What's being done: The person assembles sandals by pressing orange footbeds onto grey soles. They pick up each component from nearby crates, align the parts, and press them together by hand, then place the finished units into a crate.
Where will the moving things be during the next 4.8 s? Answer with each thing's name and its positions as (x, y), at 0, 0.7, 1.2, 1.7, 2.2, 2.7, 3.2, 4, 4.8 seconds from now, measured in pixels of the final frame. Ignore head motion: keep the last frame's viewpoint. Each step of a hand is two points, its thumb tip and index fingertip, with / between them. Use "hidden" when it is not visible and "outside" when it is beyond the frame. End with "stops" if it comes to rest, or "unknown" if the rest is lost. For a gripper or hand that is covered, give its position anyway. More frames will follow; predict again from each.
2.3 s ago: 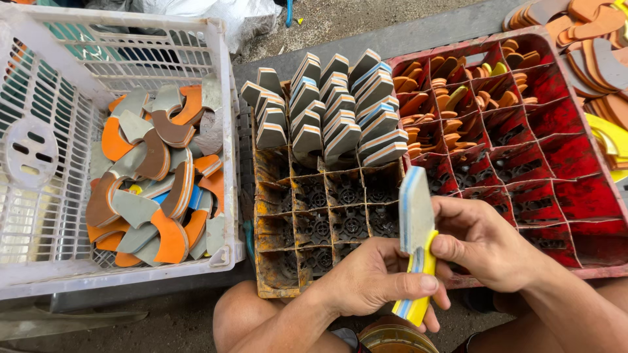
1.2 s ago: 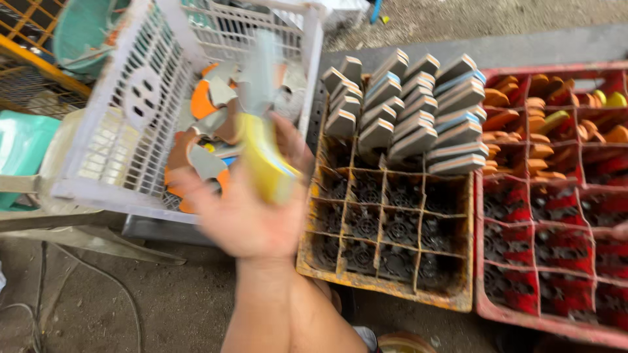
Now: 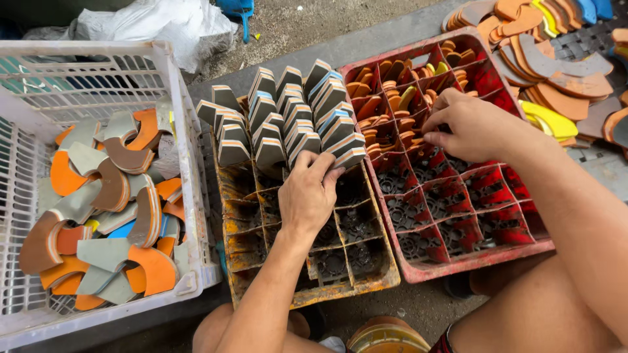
grey layered sole with orange stripe: (304, 149) (302, 153) (312, 202) (338, 187) (329, 191) (330, 186) (340, 189) (344, 193) (347, 182)
curved orange footbed: hidden hidden (460, 95) (482, 109) (442, 153) (367, 206) (363, 222) (364, 222) (358, 220)
left hand: (340, 170)/(333, 164) (324, 162)/(316, 151) (311, 207)/(306, 193) (347, 221)/(328, 175) (339, 223)/(335, 191) (345, 231)/(346, 194) (350, 236)/(353, 200) (354, 237)/(358, 201) (361, 240)/(356, 193)
right hand: (427, 138)/(423, 130) (434, 139)/(424, 136) (505, 72)/(499, 69) (493, 65)/(498, 59) (464, 144)/(449, 107) (376, 225)/(364, 180) (369, 237)/(360, 197) (372, 236)/(364, 196) (374, 211)/(379, 196)

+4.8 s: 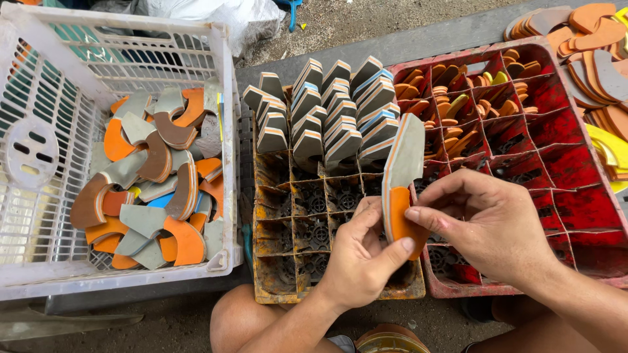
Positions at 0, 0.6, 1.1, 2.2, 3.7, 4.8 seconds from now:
grey layered sole with orange stripe: (402, 181) (449, 192) (436, 200) (437, 199) (448, 181) (472, 202)
curved orange footbed: (405, 222) (416, 231) (415, 226) (412, 226) (413, 217) (426, 235)
left hand: (410, 242)/(409, 194) (408, 232)/(402, 207) (424, 241)/(428, 230) (424, 246)/(424, 233) (415, 236)/(409, 223) (419, 255)/(418, 232)
right hand: (422, 215)/(428, 201) (422, 211)/(410, 184) (422, 215)/(412, 193) (422, 220)/(409, 193) (431, 214)/(409, 176) (444, 229)/(425, 200)

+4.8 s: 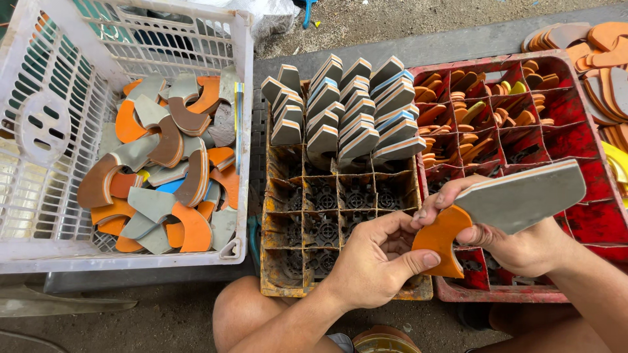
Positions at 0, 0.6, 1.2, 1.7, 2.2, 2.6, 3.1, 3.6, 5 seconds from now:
grey layered sole with orange stripe: (491, 208) (487, 206) (476, 193) (429, 199) (433, 196) (429, 195) (437, 203) (442, 208) (399, 193)
curved orange footbed: (441, 238) (436, 237) (434, 234) (421, 231) (434, 237) (445, 243) (460, 249) (450, 259) (394, 227)
left hand: (433, 258)/(431, 236) (433, 254)/(430, 233) (424, 244)/(438, 232) (427, 237)/(449, 238) (429, 239)/(434, 248) (426, 241)/(430, 243) (429, 240)/(440, 249) (425, 240)/(447, 252) (402, 213)/(406, 207)
right hand: (461, 233)/(441, 203) (458, 230)/(436, 195) (464, 228)/(432, 191) (438, 220)/(430, 196) (431, 194)/(435, 191) (429, 203)/(436, 195) (429, 203)/(445, 199) (432, 211)/(450, 204) (470, 165)/(469, 159)

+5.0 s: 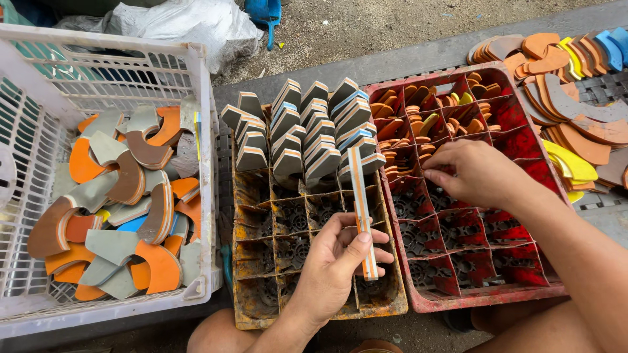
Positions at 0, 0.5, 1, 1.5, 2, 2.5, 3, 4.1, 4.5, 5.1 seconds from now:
grey layered sole with orange stripe: (361, 211) (375, 217) (374, 218) (358, 210) (365, 212) (372, 214) (372, 215) (342, 211) stops
curved orange footbed: (360, 245) (367, 240) (367, 238) (363, 245) (370, 251) (373, 249) (374, 248) (354, 247) (350, 247) (350, 252)
curved orange footbed: hidden hidden (428, 165) (420, 224) (393, 240) (389, 244) (389, 245) (368, 238) (365, 240) (363, 241)
left hand: (365, 232)/(371, 223) (373, 239)/(378, 229) (373, 239)/(378, 229) (364, 235)/(376, 224) (373, 240)/(380, 222) (376, 247)/(382, 225) (378, 246)/(383, 226) (361, 240)/(367, 217) stops
right hand: (429, 175)/(428, 168) (429, 166)/(434, 157) (432, 168)/(435, 160) (427, 219)/(439, 199) (395, 229)/(388, 205) (390, 231)/(384, 213) (386, 231)/(385, 215) (384, 299)/(375, 236) (382, 292)/(371, 238) (377, 292)/(368, 237)

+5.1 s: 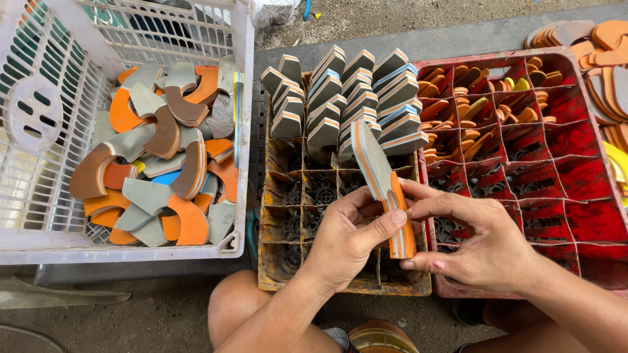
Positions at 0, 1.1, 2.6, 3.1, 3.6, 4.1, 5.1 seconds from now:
grey layered sole with orange stripe: (381, 186) (431, 180) (431, 181) (419, 204) (444, 163) (422, 197) (393, 231)
curved orange footbed: (388, 226) hidden (401, 210) (395, 219) (392, 185) (398, 226) (393, 268)
curved orange footbed: (403, 216) (432, 227) (416, 187) (409, 201) (416, 220) (424, 238) (414, 275)
left hand: (400, 213)/(407, 192) (426, 263)/(420, 215) (399, 215)/(394, 182) (386, 219)/(396, 189) (393, 197)/(411, 193) (391, 212)/(428, 238) (412, 221)/(429, 264)
right hand: (412, 268)/(408, 212) (466, 214)/(470, 200) (453, 202)/(471, 157) (445, 212)/(433, 185) (471, 187)/(531, 123) (432, 209)/(408, 192) (419, 220)/(385, 217)

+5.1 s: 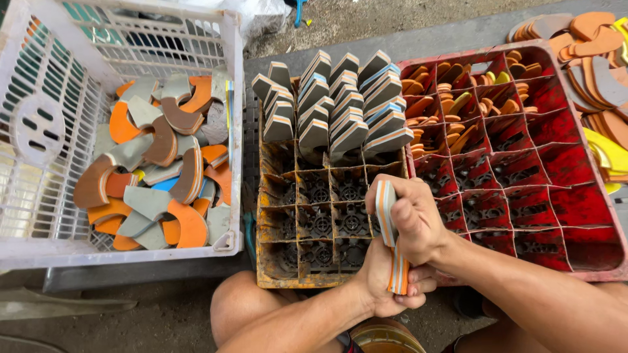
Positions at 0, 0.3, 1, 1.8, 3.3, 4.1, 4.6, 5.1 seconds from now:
grey layered sole with orange stripe: (391, 233) (412, 227) (117, 137) stops
curved orange footbed: (391, 270) (397, 253) (137, 132) stops
curved orange footbed: hidden hidden hidden hidden (521, 150) (509, 193) (493, 216) (452, 219)
grey layered sole with orange stripe: (348, 139) (348, 139) (348, 139) (348, 139) (348, 143) (388, 128) (339, 177) (379, 198)
left hand: (405, 221)/(422, 262) (381, 207)/(412, 246) (429, 272)/(416, 261) (382, 239)/(360, 233) (383, 164)/(369, 152) (390, 146)/(380, 129) (360, 184)/(363, 160) (387, 197)/(389, 172)
right hand: (402, 216)/(375, 216) (446, 205)/(392, 181) (490, 143)/(489, 132) (477, 144)/(476, 129) (512, 112)/(530, 115) (520, 184)/(505, 155) (514, 204)/(478, 172) (459, 219)/(446, 190)

